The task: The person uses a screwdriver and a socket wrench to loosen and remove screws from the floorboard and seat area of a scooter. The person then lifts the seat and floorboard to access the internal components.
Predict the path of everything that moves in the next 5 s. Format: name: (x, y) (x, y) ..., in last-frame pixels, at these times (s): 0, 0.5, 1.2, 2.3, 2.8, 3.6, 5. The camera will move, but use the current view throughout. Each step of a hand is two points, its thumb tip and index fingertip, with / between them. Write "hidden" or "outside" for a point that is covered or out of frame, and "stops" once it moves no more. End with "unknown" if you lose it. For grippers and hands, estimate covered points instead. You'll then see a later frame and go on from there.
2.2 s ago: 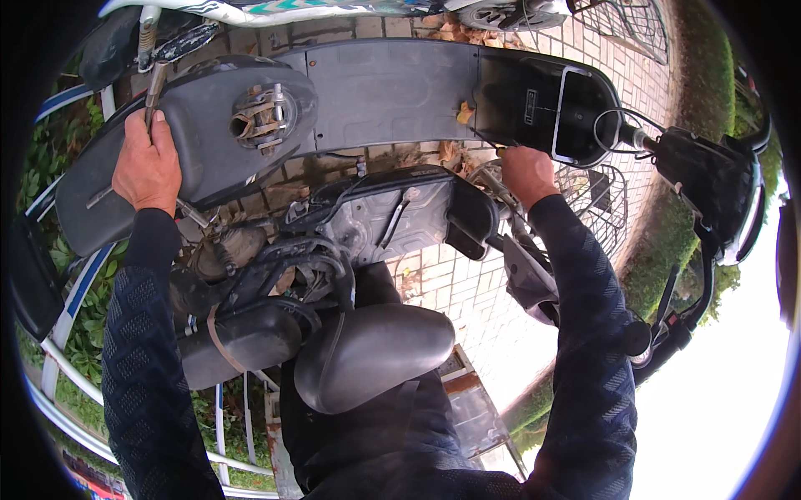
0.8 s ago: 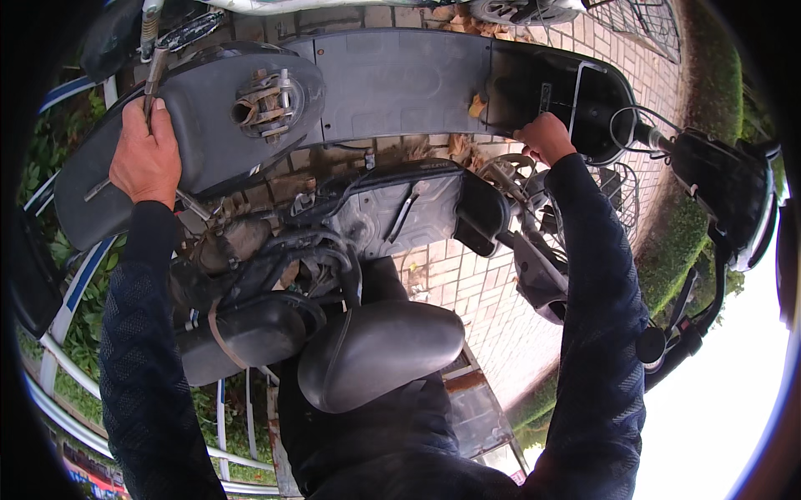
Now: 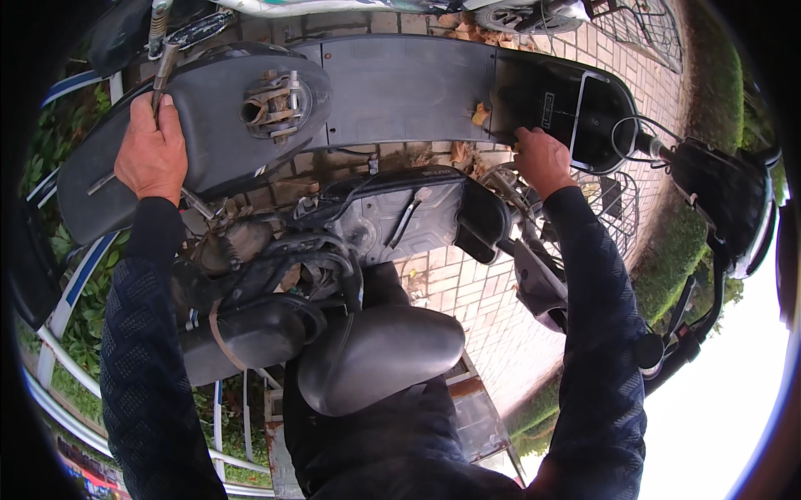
right hand: (526, 150)/(525, 149) (521, 152)/(522, 153) (518, 156)/(520, 157) (523, 154)/(525, 163) (517, 158)/(515, 159) (519, 159)/(523, 164) (522, 167)/(524, 170)

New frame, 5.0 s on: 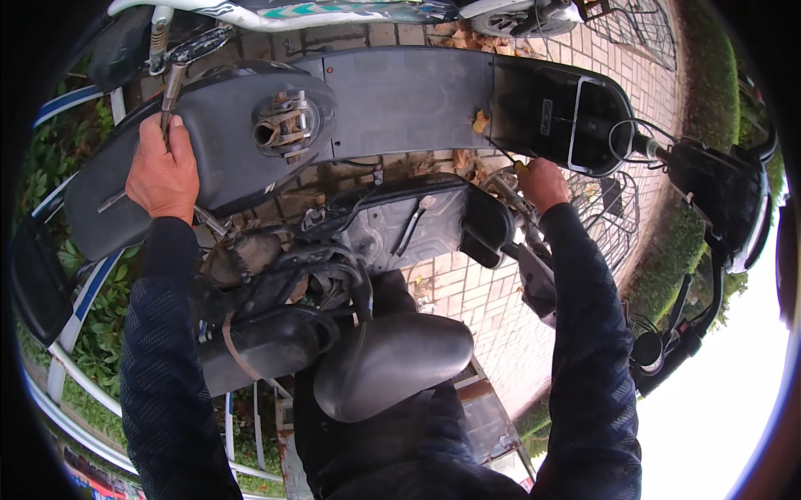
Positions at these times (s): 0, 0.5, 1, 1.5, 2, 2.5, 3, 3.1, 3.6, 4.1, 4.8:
right hand: (522, 172)/(525, 175) (521, 166)/(517, 177) (526, 161)/(529, 169) (536, 167)/(536, 175) (529, 162)/(540, 165) (528, 157)/(538, 153) (532, 159)/(540, 149) (533, 160)/(541, 149) (533, 160)/(538, 146) (525, 157)/(540, 156) (527, 173)/(535, 164)

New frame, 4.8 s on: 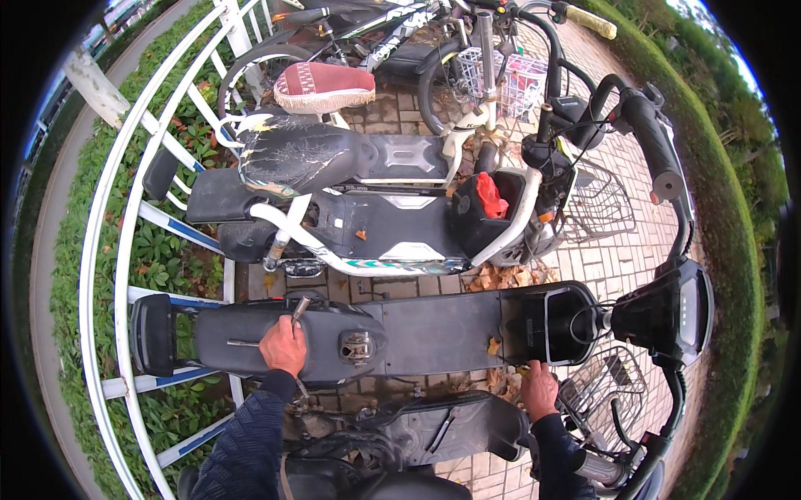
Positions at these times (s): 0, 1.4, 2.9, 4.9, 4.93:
three-way metal socket wrench: (292, 326) (280, 322) stops
left hand: (297, 325)/(291, 325) (288, 318)/(281, 316) stops

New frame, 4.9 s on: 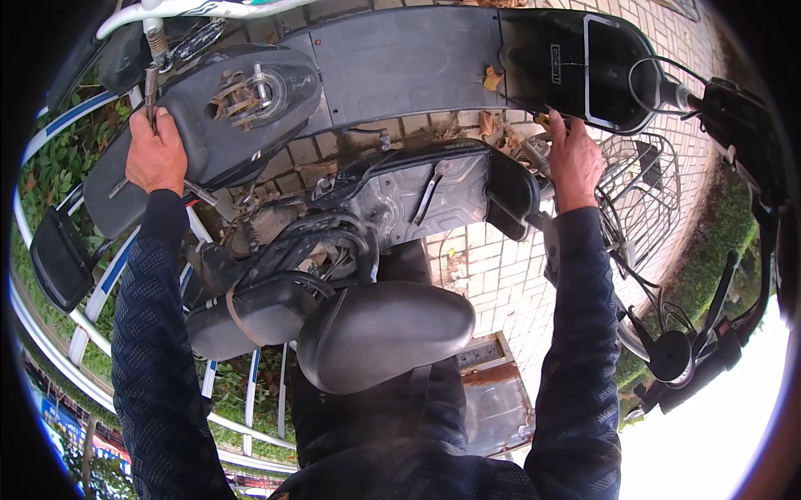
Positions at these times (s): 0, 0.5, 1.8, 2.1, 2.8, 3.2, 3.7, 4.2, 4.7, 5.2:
yellow-handled screwdriver: (539, 116) (537, 113) (540, 113) (538, 113) (538, 110) (534, 111) (539, 118) (475, 142) (451, 128) (449, 130)
right hand: (557, 137)/(567, 121) (553, 124)/(562, 113) (556, 125)/(564, 113) (553, 123)/(562, 114) (547, 112)/(559, 105) (543, 118)/(554, 110) (557, 135)/(564, 120) (513, 131)/(507, 129) (483, 111)/(483, 108) (489, 105)/(486, 108)

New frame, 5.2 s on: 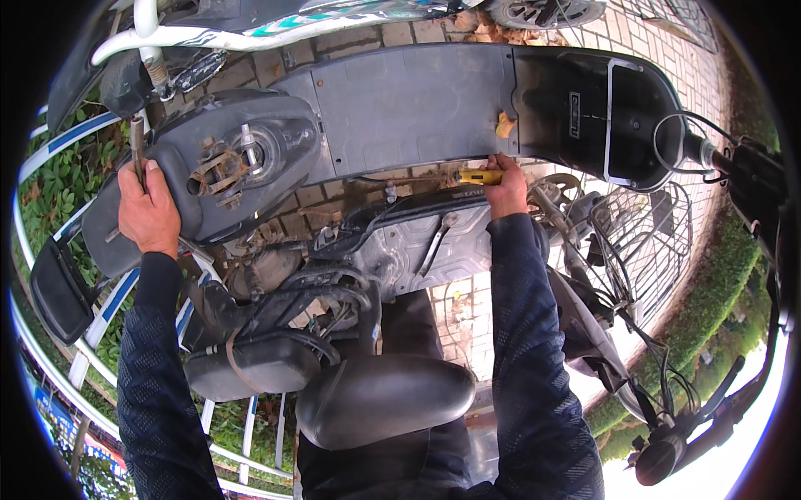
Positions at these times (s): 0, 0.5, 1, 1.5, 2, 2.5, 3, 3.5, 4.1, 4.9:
yellow-handled screwdriver: (458, 176) (467, 190) (479, 221) (477, 258) (477, 242) (499, 220) (498, 218) (507, 216) (498, 218) (512, 207)
right hand: (500, 151)/(496, 153) (512, 174)/(506, 173) (524, 226)/(507, 225) (499, 280)/(487, 276) (484, 262)/(472, 252) (501, 227)/(488, 242) (503, 219)/(485, 235) (516, 217)/(495, 235) (504, 220)/(489, 243) (519, 207)/(505, 228)

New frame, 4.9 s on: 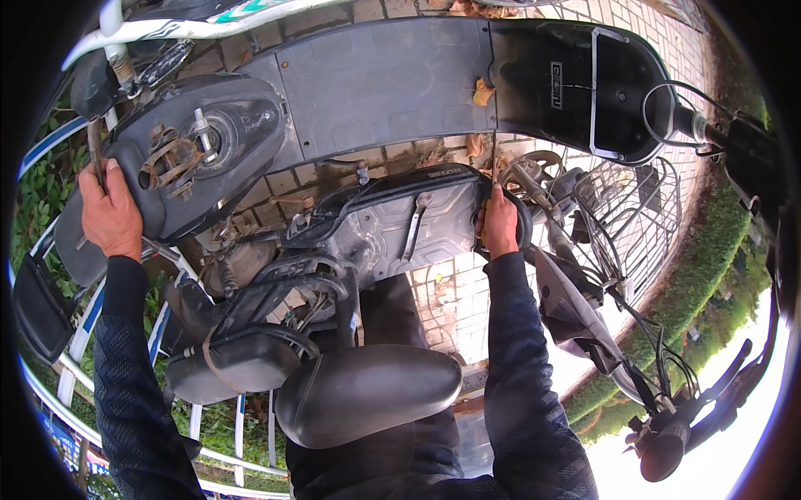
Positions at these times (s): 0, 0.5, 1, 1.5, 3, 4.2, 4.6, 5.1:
yellow-handled screwdriver: (492, 185) (480, 169) (489, 140) (483, 145) (456, 113) (484, 112) (457, 133) (481, 166)
three-way metal socket wrench: (100, 176) (99, 177) (101, 178) (108, 178) (103, 173) (92, 161) (96, 170) (100, 171)
gray scooter floorboard panel: (389, 80) (389, 80) (391, 80) (399, 82) (393, 67) (397, 113) (387, 86) (391, 82)
left hand: (111, 160)/(105, 162) (108, 162)/(101, 163) (111, 162)/(107, 163) (116, 160)/(111, 163) (113, 158)/(109, 160) (110, 150)/(100, 143) (109, 155)/(103, 154) (111, 156)/(105, 157)
right hand: (499, 185)/(485, 207) (487, 172)/(483, 181) (477, 127)/(472, 129) (479, 122)/(476, 132) (433, 106)/(437, 106) (468, 93)/(462, 105) (436, 123)/(434, 127) (459, 164)/(460, 167)

